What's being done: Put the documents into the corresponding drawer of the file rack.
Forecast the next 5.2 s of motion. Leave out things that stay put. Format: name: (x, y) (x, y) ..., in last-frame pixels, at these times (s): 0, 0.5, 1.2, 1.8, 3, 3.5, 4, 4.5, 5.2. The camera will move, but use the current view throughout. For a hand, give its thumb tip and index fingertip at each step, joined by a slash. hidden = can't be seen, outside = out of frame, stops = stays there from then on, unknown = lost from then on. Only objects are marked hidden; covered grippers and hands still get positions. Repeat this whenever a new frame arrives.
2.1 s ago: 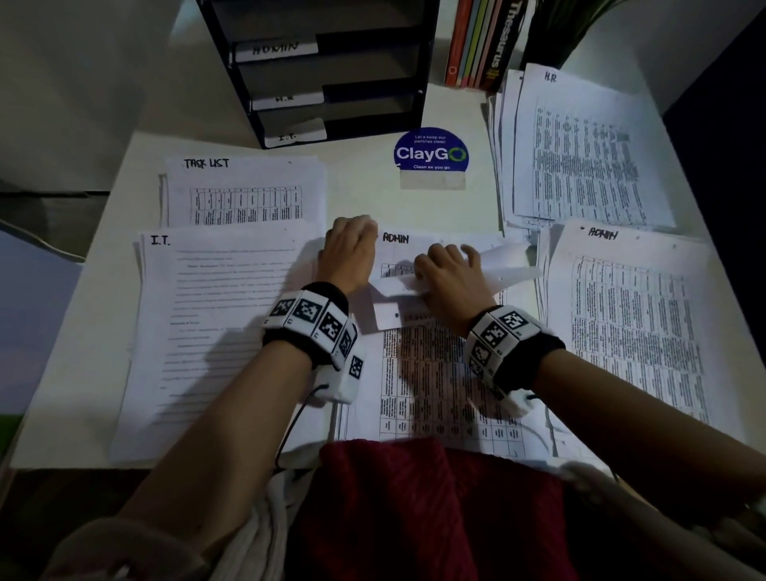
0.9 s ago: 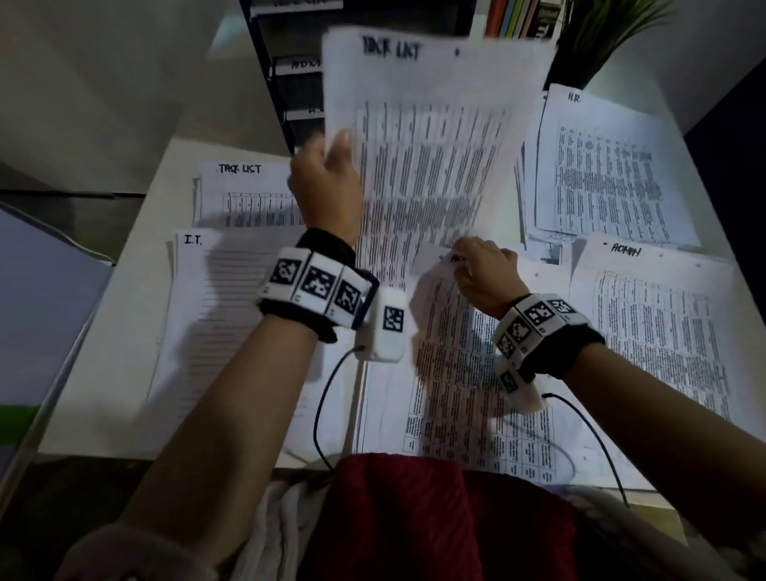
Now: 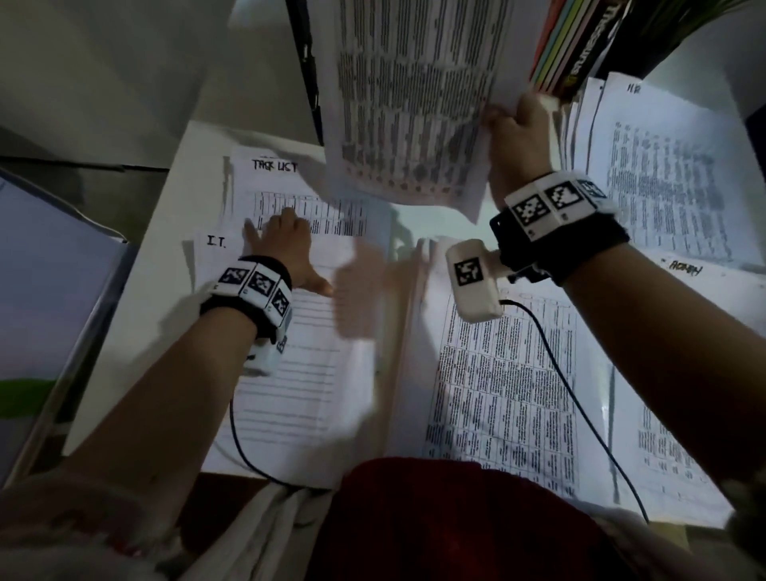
Task List sheets: (419, 78) (346, 142) (297, 193) stops
bunch of Admin sheets: (509, 383) (509, 383) (509, 383) (512, 414) (515, 394) (514, 404) (506, 396) (506, 397) (504, 388)
left hand: (333, 293)/(300, 221) (316, 238)/(303, 217) (363, 226)/(354, 199) (429, 227)/(435, 252) (454, 256)/(451, 231) (412, 246)/(446, 292) (430, 239)/(430, 238) (440, 244)/(450, 268) (442, 256)/(438, 273)
right hand: (487, 119)/(481, 85) (397, 210)/(387, 191) (476, 194)/(480, 189) (493, 304)/(484, 284) (503, 295)/(501, 251) (503, 303)/(486, 274) (504, 309)/(491, 295) (488, 296)/(485, 251) (490, 310)/(478, 261)

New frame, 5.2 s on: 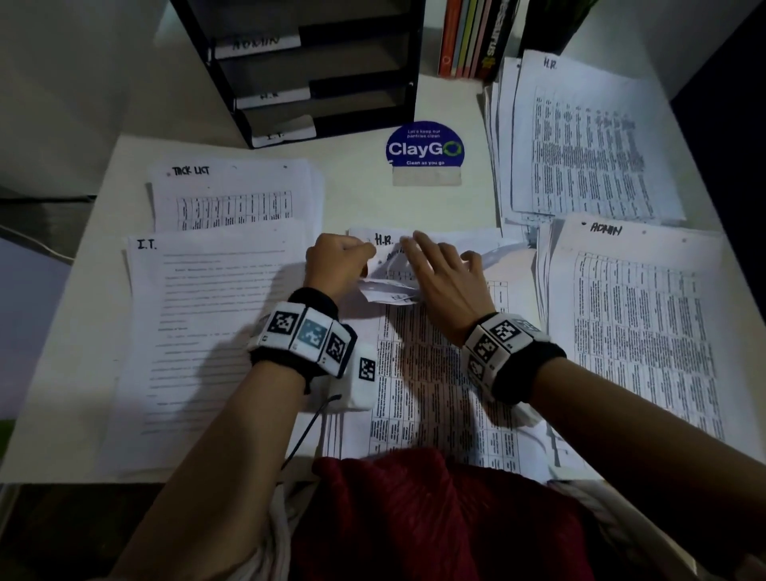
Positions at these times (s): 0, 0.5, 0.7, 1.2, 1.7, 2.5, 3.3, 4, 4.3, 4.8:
bunch of Admin sheets: (433, 365) (437, 373) (438, 360) (432, 314) (407, 267) (630, 333) (646, 329) stops
left hand: (369, 246)/(370, 263) (357, 236)/(364, 231) (371, 218)/(376, 223) (376, 265)/(365, 253) (346, 235)/(342, 231) (553, 349)/(536, 324) (380, 263)/(375, 250) (366, 259)/(358, 236) (370, 275)/(344, 232) (379, 258)/(379, 266)
right hand: (424, 294)/(409, 248) (428, 288)/(417, 277) (430, 276)/(423, 238) (483, 212)/(502, 175) (494, 298)/(497, 289) (741, 370)/(741, 368) (494, 268)/(494, 246) (418, 298)/(418, 221) (421, 295)/(421, 233) (422, 295)/(422, 218)

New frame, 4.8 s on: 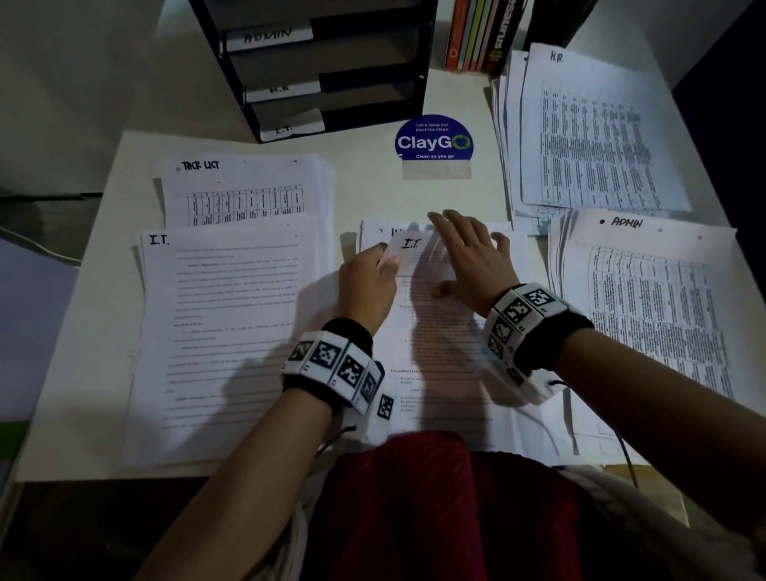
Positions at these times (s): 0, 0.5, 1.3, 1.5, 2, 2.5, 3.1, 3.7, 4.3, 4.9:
single I.T. text sheet: (443, 341) (439, 341) (437, 343) (437, 340) (437, 351) (441, 349) (441, 349) (438, 350) (441, 357) (444, 359)
left hand: (395, 251)/(394, 258) (388, 231)/(377, 261) (388, 217)/(387, 234) (379, 213)/(390, 238) (405, 266)/(363, 212) (396, 269)/(359, 219) (394, 249)/(369, 220) (359, 235)/(387, 251) (363, 246)/(372, 248) (374, 233)/(379, 230)
right hand: (436, 288)/(436, 211) (433, 292)/(427, 214) (419, 274)/(410, 220) (415, 274)/(407, 220) (425, 270)/(418, 253) (419, 284)/(413, 225) (422, 283)/(414, 230) (450, 256)/(429, 227) (417, 259)/(420, 251) (425, 275)/(420, 266)

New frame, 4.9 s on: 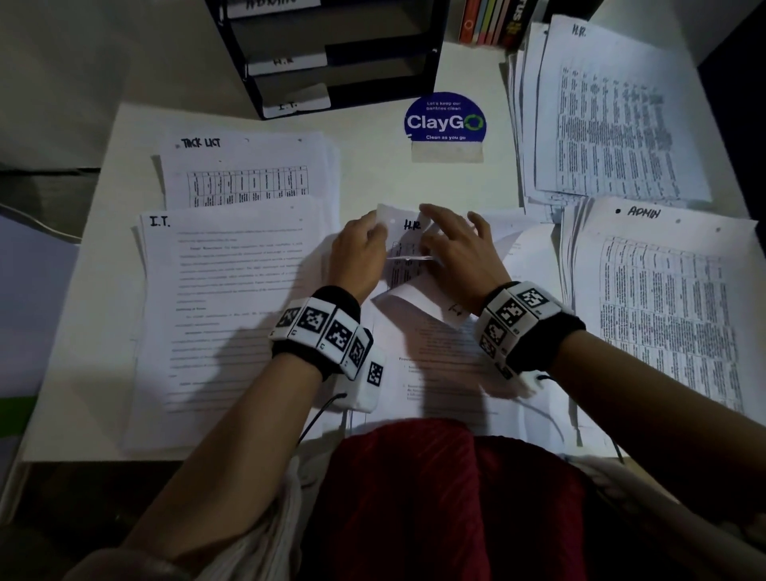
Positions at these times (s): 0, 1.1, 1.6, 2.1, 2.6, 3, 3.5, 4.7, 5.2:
bunch of H.R. sheets: (405, 240) (406, 230) (434, 145) (532, 40) (621, 123) (612, 105) stops
left hand: (381, 218)/(386, 215) (394, 268)/(389, 272) (377, 117)/(364, 113) outside (495, 281)/(479, 213) (496, 282)/(474, 216) (433, 245)/(378, 216) (399, 229)/(368, 211) (394, 207)/(375, 215)
right hand: (433, 263)/(428, 253) (437, 268)/(433, 246) (462, 265)/(450, 229) (616, 124)/(614, 117) (680, 146)/(671, 152) (672, 148)/(715, 121) (463, 273)/(477, 216) (438, 287)/(445, 255) (443, 246)/(446, 229)

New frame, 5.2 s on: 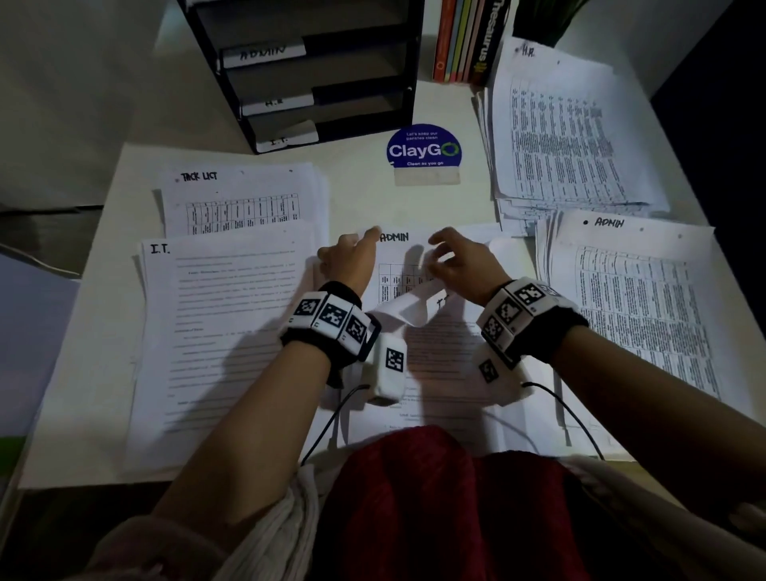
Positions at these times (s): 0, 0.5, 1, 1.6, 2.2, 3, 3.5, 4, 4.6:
single I.T. text sheet: (443, 357) (439, 362) (440, 363) (440, 366) (434, 362) (443, 345) (445, 336) (440, 342) (438, 350)
bunch of I.T. sheets: hidden hidden (388, 243) (394, 245) (399, 248) (386, 234) (372, 240) (390, 230) (397, 102)
single Admin table sheet: (401, 266) (401, 266) (392, 295) (396, 297) (397, 287) (410, 259) hidden hidden hidden
left hand: (379, 226)/(363, 235) (368, 216)/(369, 223) (357, 215)/(375, 235) (359, 251)/(365, 215) (377, 249)/(385, 219) (372, 262)/(367, 230) (379, 240)/(384, 254) (396, 250)/(402, 270) (325, 86)/(354, 38)
right hand: (426, 261)/(429, 246) (418, 279)/(420, 221) (435, 279)/(424, 259) (421, 281)/(410, 248) (423, 255)/(418, 248) (430, 207)/(446, 236) (433, 248)/(430, 211) (421, 248)/(422, 226) (424, 239)/(411, 224)

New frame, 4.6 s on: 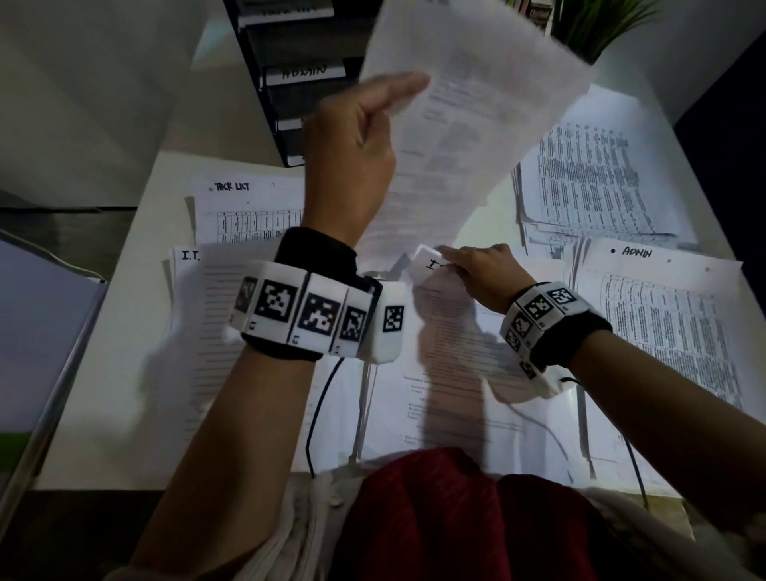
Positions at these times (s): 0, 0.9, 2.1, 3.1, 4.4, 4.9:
single I.T. text sheet: (461, 371) (495, 93) (271, 355) (256, 358) stops
bunch of I.T. sheets: (455, 132) (462, 99) (270, 356) (256, 358) stops
single Admin table sheet: hidden (478, 388) (478, 388) (488, 402) (482, 374) (480, 376)
single H.R. table sheet: hidden hidden hidden (426, 261) (427, 269) (449, 270)
left hand: (377, 111)/(408, 67) (370, 81)/(365, 78) (211, 339)/(175, 337) (439, 274)/(438, 287) (406, 268)/(407, 274) (415, 299)/(421, 236)
right hand: (451, 259)/(437, 243) outside (355, 321)/(358, 291) (492, 324)/(474, 283) (431, 239)/(444, 243) (440, 249)/(440, 273)

